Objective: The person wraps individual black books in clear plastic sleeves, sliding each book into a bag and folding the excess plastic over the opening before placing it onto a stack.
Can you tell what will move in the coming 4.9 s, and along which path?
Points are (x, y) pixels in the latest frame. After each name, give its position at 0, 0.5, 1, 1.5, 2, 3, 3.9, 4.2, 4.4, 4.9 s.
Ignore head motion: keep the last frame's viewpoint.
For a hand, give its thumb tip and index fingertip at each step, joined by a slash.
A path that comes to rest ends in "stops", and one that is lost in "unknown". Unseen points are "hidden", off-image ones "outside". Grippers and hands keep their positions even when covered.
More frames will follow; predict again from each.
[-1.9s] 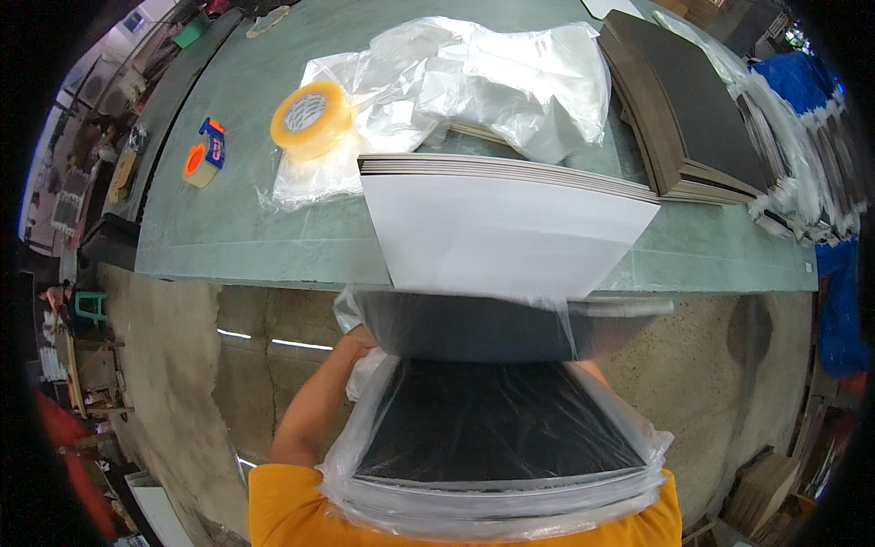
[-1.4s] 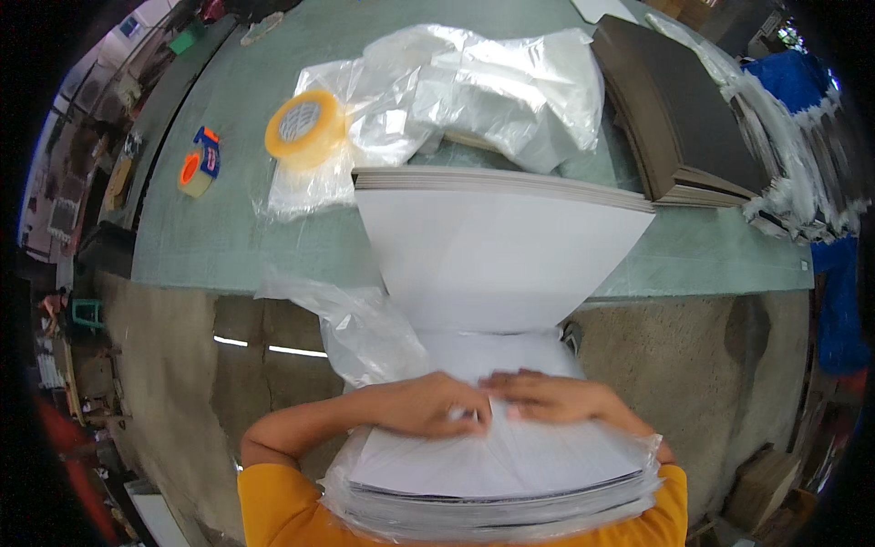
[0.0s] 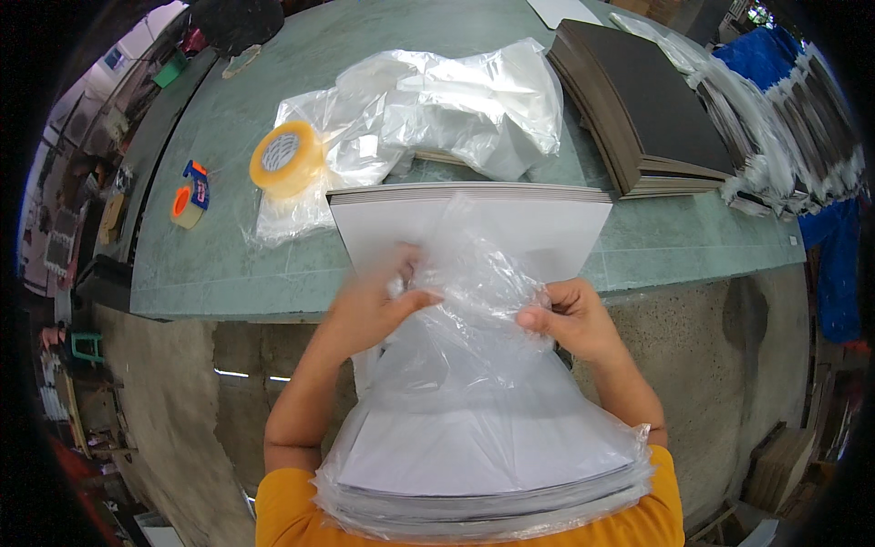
thin black and white book: (472, 239) (472, 239) (472, 239) (472, 239) (472, 239) (487, 387) (480, 433) stops
clear plastic sleeve: (472, 294) (456, 318) (477, 315) (486, 361) (520, 296) (495, 389) (480, 437) stops
clear plastic sleeve: hidden hidden hidden hidden hidden hidden (497, 307) (454, 266) (456, 296) (451, 285)
left hand: (430, 287)/(414, 280) (390, 299)/(382, 296) (493, 359)/(488, 344) (418, 379)/(414, 389) (386, 361)/(370, 352) (395, 353)/(397, 352) (518, 352)/(526, 252) (428, 265)/(403, 202) (430, 287)/(420, 228) (504, 339)/(503, 300)
right hand: (521, 332)/(515, 318) (563, 308)/(557, 324) (528, 337)/(515, 312) (521, 410)/(527, 405) (633, 257)/(634, 233) (541, 344)/(537, 341) (481, 341)/(472, 309) (503, 355)/(491, 299) (529, 341)/(511, 309) (505, 323)/(502, 328)

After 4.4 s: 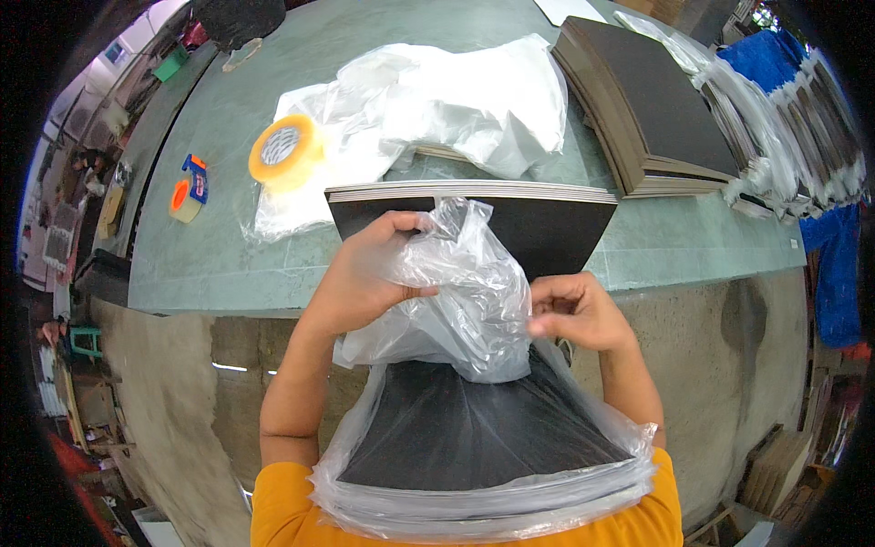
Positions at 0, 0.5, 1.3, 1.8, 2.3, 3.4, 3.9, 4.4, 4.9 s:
thin black and white book: (526, 239) (526, 239) (526, 239) (526, 239) (526, 239) (526, 239) (526, 239) (526, 239) (457, 308)
clear plastic sleeve: (458, 294) (453, 283) (489, 301) (444, 316) (434, 316) (495, 339) (502, 353) (405, 274) (449, 295)
left hand: (431, 285)/(423, 224) (506, 339)/(505, 299) (459, 329)/(465, 297) (292, 283)/(285, 269) (363, 291)/(361, 293) (452, 313)/(447, 318) (438, 440)/(454, 431) (305, 244)/(294, 235) (329, 294)/(334, 248)
right hand: (531, 341)/(513, 308) (506, 322)/(503, 327) (564, 303)/(543, 298) (543, 306)/(539, 308) (556, 295)/(555, 316) (569, 399)/(540, 409) (570, 312)/(568, 302) (601, 282)/(600, 253) (641, 303)/(638, 280)

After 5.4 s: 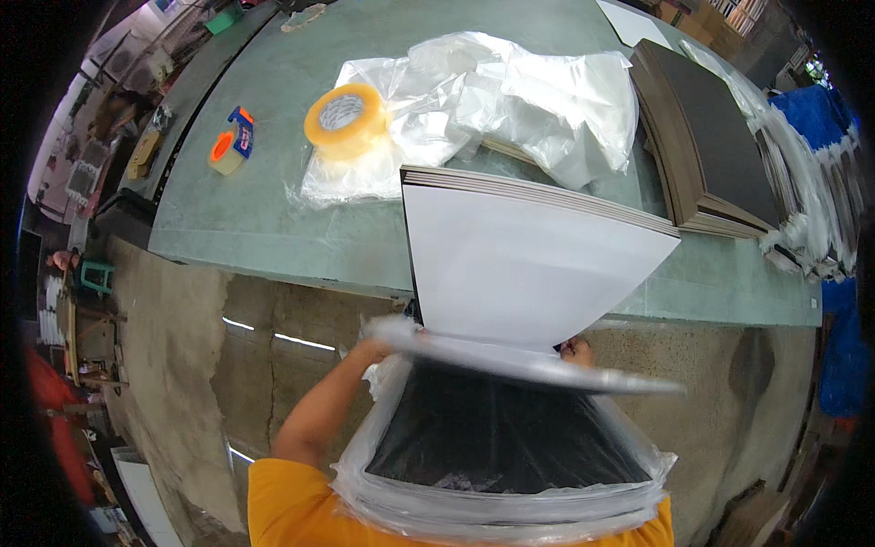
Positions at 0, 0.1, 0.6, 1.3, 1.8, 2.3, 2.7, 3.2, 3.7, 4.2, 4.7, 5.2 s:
thin black and white book: (513, 362) (503, 408) (496, 431) (520, 444) stops
clear plastic sleeve: (520, 365) (503, 412) (496, 435) (519, 450) stops
clear plastic sleeve: hidden hidden (341, 335) (498, 321) (491, 324) (501, 319) (503, 349) (516, 342) (548, 356) (475, 343) (508, 336) (533, 324)
left hand: (425, 335)/(423, 331) (417, 335)/(407, 321) (473, 360)/(471, 351) (501, 303)/(494, 294) (487, 289)/(479, 289) (484, 270)/(469, 260) (384, 243)/(380, 246) (417, 261)/(406, 267) (535, 341)/(522, 341) (535, 391)/(536, 369) (487, 299)/(503, 269) (457, 355)/(459, 334)
right hand: (564, 347)/(563, 344) (572, 354)/(570, 353) (527, 373)/(526, 357) (525, 352)/(524, 302) (531, 349)/(537, 311) (569, 312)/(568, 317) (616, 309)/(603, 307) (624, 311)/(605, 304) (595, 334)/(589, 334) (635, 360)/(655, 318) (601, 355)/(573, 343) (610, 366)/(614, 355)

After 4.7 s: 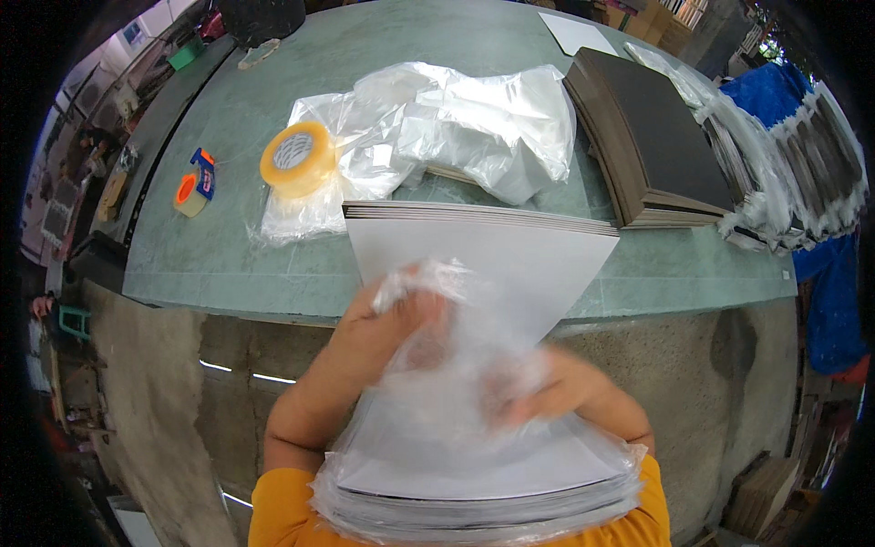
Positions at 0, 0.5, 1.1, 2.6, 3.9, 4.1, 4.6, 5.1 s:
thin black and white book: (481, 260) (481, 260) (481, 260) (468, 328) (477, 444) stops
clear plastic sleeve: (458, 349) (490, 337) (510, 370) (469, 324) (477, 448) stops
clear plastic sleeve: hidden hidden hidden hidden (478, 319) (448, 338) (466, 329) (508, 323)
left hand: (430, 316)/(445, 287) (418, 373)/(418, 352) (434, 443)/(442, 429) (327, 328)/(333, 291) (507, 325)/(497, 234) (449, 309)/(434, 236) (432, 307)/(427, 265) (362, 338)/(363, 345)
right hand: (547, 357)/(522, 349) (575, 369)/(577, 358) (581, 326)/(573, 295) (637, 338)/(635, 310) (476, 345)/(471, 329) (499, 379)/(480, 350) (517, 334)/(513, 322) (628, 269)/(610, 290)

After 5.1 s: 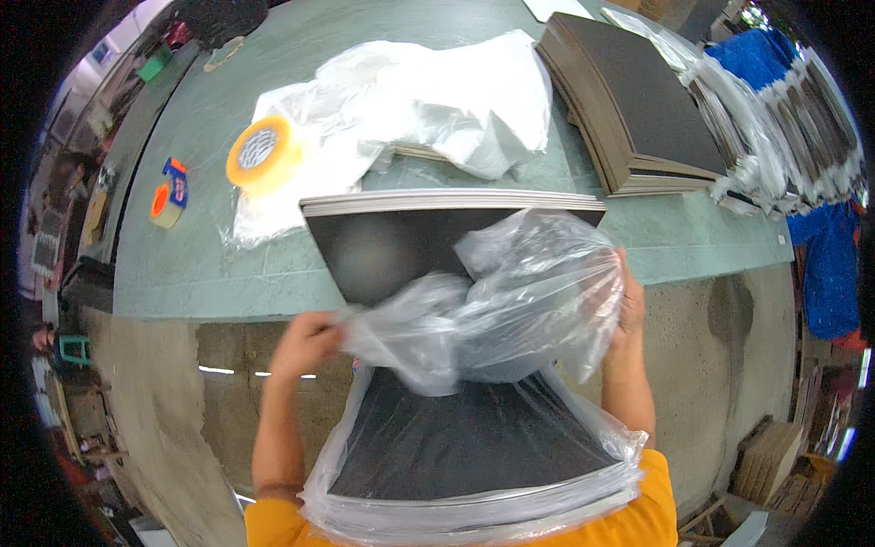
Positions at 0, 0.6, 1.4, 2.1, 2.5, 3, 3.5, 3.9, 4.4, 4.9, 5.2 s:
thin black and white book: (437, 246) (437, 246) (437, 246) (437, 246) (437, 246) (437, 246) (437, 246) (437, 246) (438, 335) (469, 385) (454, 417)
clear plastic sleeve: (492, 308) (455, 344) (435, 321) (459, 338) (446, 386) (460, 327) (458, 328) (367, 291) (434, 332) (473, 387) (457, 421)
left hand: (344, 334)/(346, 340) (434, 320)/(425, 321) (477, 342)/(465, 332) (480, 397)/(482, 371) (443, 339)/(445, 362) (350, 339)/(358, 332) (376, 406)/(376, 394) (263, 244)/(249, 207) (301, 327)/(308, 296) (367, 344)/(369, 341) (422, 445)/(438, 434)
right hand: (619, 244)/(600, 267) (508, 279)/(492, 310) (483, 319)/(494, 318) (532, 364)/(536, 314) (520, 420)/(495, 414) (545, 379)/(554, 357) (572, 316)/(563, 300) (575, 287)/(558, 255) (630, 319)/(622, 290) (534, 332)/(532, 328) (532, 453)/(490, 440)

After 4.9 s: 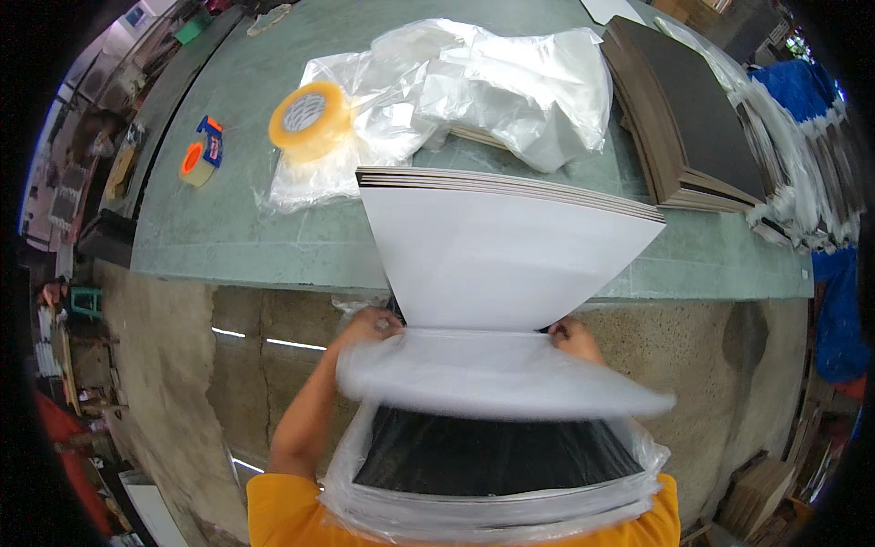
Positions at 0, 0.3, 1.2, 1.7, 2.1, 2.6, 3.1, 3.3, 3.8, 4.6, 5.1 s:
thin black and white book: (495, 376) (487, 409) (510, 444) stops
clear plastic sleeve: (499, 379) (488, 413) (509, 450) stops
clear plastic sleeve: hidden (361, 345) (460, 341) (502, 324) (497, 303) (490, 301) (474, 295) (475, 310) (513, 298) (535, 306) (510, 360)
left hand: (395, 324)/(398, 321) (451, 434)/(467, 424) (495, 312)/(493, 275) (501, 315)/(501, 280) (492, 327)/(480, 286) (480, 298)/(450, 287) (435, 292)/(436, 268) (444, 278)/(434, 270) (514, 344)/(494, 336) (513, 295)/(512, 304) (438, 418)/(443, 400)
right hand: (563, 330)/(561, 326) (558, 453)/(518, 436) (510, 345)/(508, 323) (518, 343)/(510, 338) (508, 362)/(495, 271) (518, 371)/(515, 325) (538, 356)/(548, 333) (539, 353)/(548, 332) (542, 314)/(546, 327) (576, 320)/(551, 311) (556, 383)/(569, 365)

